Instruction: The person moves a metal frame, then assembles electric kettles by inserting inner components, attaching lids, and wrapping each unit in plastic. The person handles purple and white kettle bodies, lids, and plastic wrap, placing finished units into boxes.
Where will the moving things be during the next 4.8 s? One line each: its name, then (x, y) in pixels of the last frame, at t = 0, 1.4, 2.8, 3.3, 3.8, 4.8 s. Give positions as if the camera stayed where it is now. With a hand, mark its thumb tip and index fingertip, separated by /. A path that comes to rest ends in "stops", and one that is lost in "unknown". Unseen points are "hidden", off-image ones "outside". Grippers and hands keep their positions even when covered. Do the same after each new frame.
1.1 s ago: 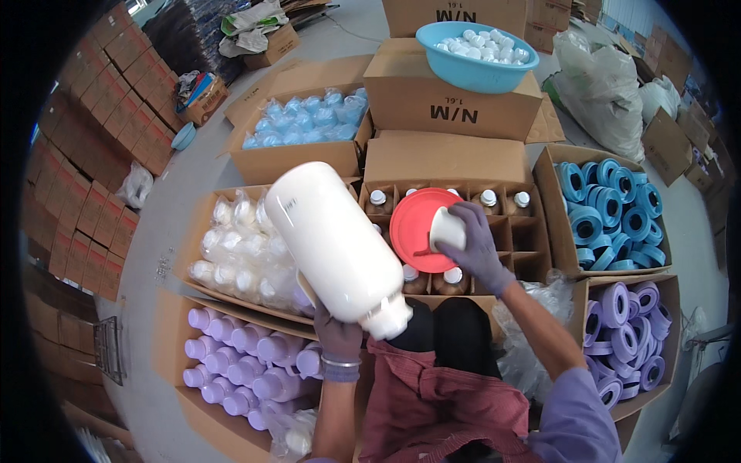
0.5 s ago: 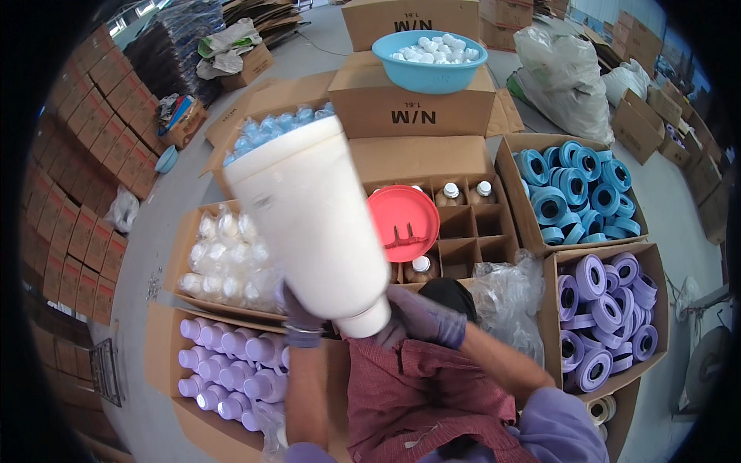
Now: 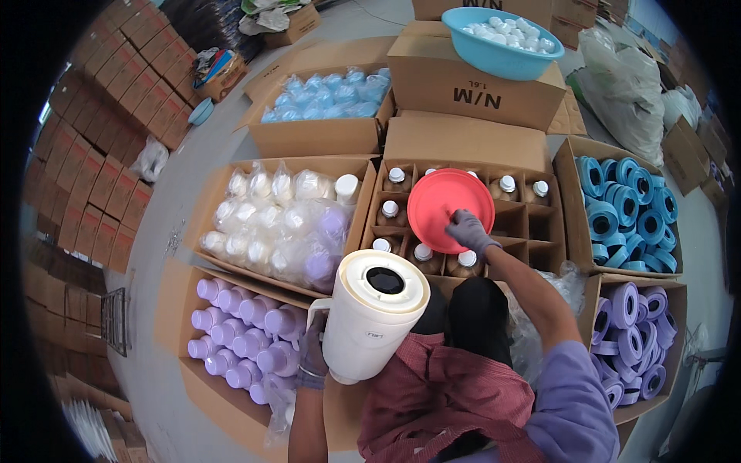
white kettle body: (370, 315) (457, 380) (457, 380) (457, 380) (448, 377) (302, 366)
white cup lid: (345, 376) (466, 315) (466, 315) (466, 315) (451, 308) (255, 361)
clear plastic bag: hidden hidden (350, 206) (426, 292) (462, 345) (292, 366)
small pronged metal tool: (449, 220) (467, 229) hidden (458, 229) stops
left hand: (316, 313)/(334, 307) (342, 253)/(344, 245) (357, 242)/(352, 225) (393, 306)/(387, 291) (394, 431)/(393, 423) (285, 394)/(271, 382)
right hand: (445, 227)/(448, 222) (474, 232)/(476, 219) (414, 233)/(420, 240) (513, 295)/(509, 292) (490, 431)/(486, 426) (361, 371)/(349, 358)

